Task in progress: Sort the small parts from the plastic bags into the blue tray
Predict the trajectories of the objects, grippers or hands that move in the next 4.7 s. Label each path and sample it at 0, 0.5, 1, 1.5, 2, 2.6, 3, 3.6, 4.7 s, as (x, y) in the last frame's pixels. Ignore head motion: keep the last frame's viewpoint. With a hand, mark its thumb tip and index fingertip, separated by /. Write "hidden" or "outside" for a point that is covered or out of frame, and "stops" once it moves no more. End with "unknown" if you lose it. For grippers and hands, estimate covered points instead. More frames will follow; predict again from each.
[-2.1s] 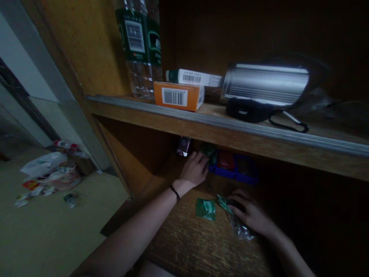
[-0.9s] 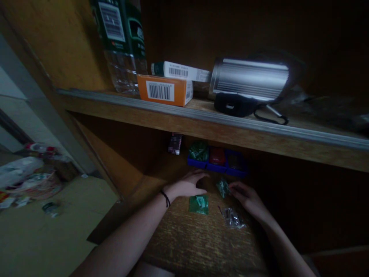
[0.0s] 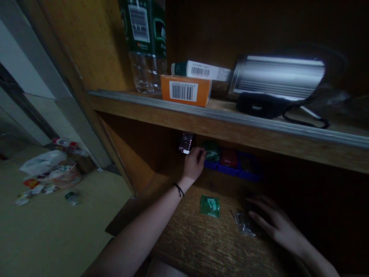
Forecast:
small clear parts bag: hidden hidden (248, 209) (260, 198) (256, 169) hidden hidden hidden hidden
small clear parts bag: hidden hidden hidden hidden hidden (241, 217) (242, 206) (255, 198) hidden
left hand: (205, 154)/(207, 154) (211, 157)/(214, 157) (214, 169)/(216, 167) (213, 183)/(215, 182) (213, 187)/(219, 181) (213, 180)/(215, 178) (210, 178)/(214, 176) (204, 154)/(208, 149) (211, 215)/(217, 199)
right hand: (252, 212)/(245, 201) (254, 215)/(247, 205) (255, 213)/(249, 203) (267, 202)/(263, 199) (262, 171)/(261, 166) (243, 218)/(240, 213) (245, 205)/(247, 210) (260, 196)/(260, 200) (266, 184)/(262, 176)

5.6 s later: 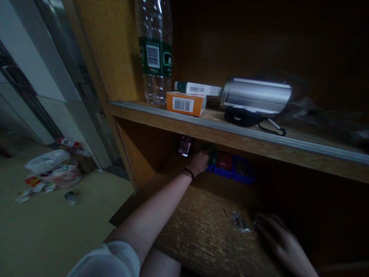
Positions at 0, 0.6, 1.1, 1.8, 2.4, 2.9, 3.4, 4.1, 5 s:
small clear parts bag: (257, 224) (256, 221) (257, 223) (257, 224) (255, 202) (250, 170) hidden hidden hidden
small clear parts bag: (237, 219) (237, 219) (237, 219) (237, 219) (237, 219) (237, 219) (237, 219) (234, 196) (238, 184)
left hand: (205, 160)/(212, 160) (184, 167)/(186, 164) (188, 166)/(189, 163) (188, 166)/(189, 162) stops
right hand: (260, 225)/(255, 216) (265, 224)/(259, 216) (265, 226)/(260, 218) (265, 227)/(260, 219) (260, 201)/(258, 199) (254, 170)/(253, 171) (243, 199)/(240, 194) (234, 195)/(233, 197) (239, 186)/(238, 189)

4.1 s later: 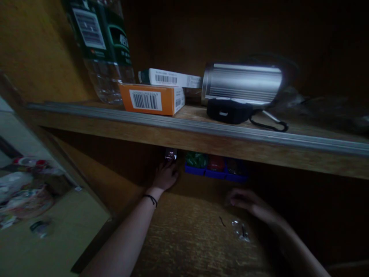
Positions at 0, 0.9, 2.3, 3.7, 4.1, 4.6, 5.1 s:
small clear parts bag: (229, 202) (232, 186) (236, 183) hidden hidden hidden hidden
small clear parts bag: (241, 229) (241, 229) (241, 229) (241, 229) (242, 229) (231, 202) (243, 175)
right hand: (230, 201)/(229, 204) (234, 190)/(233, 192) (243, 189)/(242, 191) (249, 215)/(242, 204) (242, 234)/(237, 224) (234, 203)/(233, 211) (248, 176)/(246, 175)

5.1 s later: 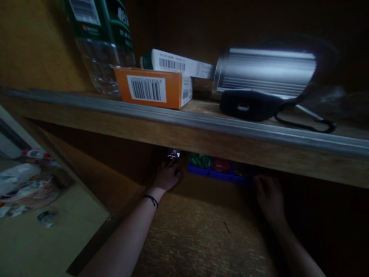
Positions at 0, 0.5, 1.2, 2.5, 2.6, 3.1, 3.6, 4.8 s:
blue plastic tray: (243, 174) (243, 174) (241, 172) (240, 171) (240, 172) (244, 175) (252, 187) (235, 202)
pile of clear parts bags: hidden (240, 167) (240, 167) (240, 167) (240, 167) (243, 171) (252, 183) (229, 214)
right hand: (256, 179)/(254, 178) (254, 179)/(250, 176) (245, 181)/(245, 176) (248, 182)/(245, 175) (247, 183)/(245, 176) (261, 182)/(258, 177) (266, 188)/(263, 189) (247, 219)/(242, 197)

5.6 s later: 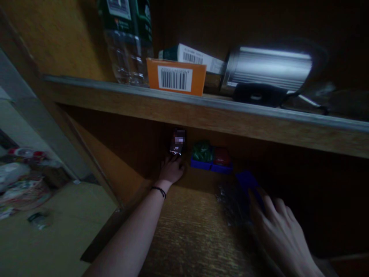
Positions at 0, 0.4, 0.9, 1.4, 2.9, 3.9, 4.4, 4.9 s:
blue plastic tray: (250, 189) (282, 184) (253, 163) hidden (241, 165) stops
blue plastic tray: (202, 158) (202, 158) (202, 158) (202, 158) (202, 158) (197, 179) (197, 176) (279, 200)
pile of green packets: (202, 151) (202, 151) (202, 151) (202, 151) (202, 151) (197, 172) (197, 168) (273, 189)
right hand: (264, 215)/(251, 195) (288, 211)/(281, 185) (264, 164)/(261, 159) unknown

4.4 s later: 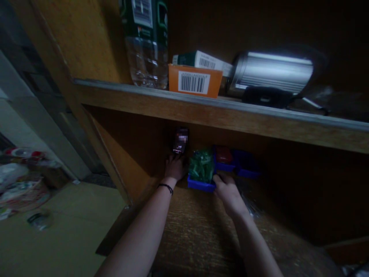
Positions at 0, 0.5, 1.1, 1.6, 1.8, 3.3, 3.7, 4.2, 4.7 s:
blue plastic tray: (202, 173) (280, 194) (279, 197) (282, 196) (285, 191) (222, 166) (201, 162) (200, 156) (200, 156)
pile of green packets: (202, 165) (274, 184) (258, 198) (258, 198) (257, 200) (266, 213) stops
right hand: (215, 175)/(214, 181) (294, 192)/(291, 195) (287, 195)/(289, 199) (288, 196)/(289, 202) (293, 197)/(294, 205) (232, 165)/(234, 173) (210, 159)/(210, 164) (210, 169)/(206, 165) (267, 169)/(262, 164)

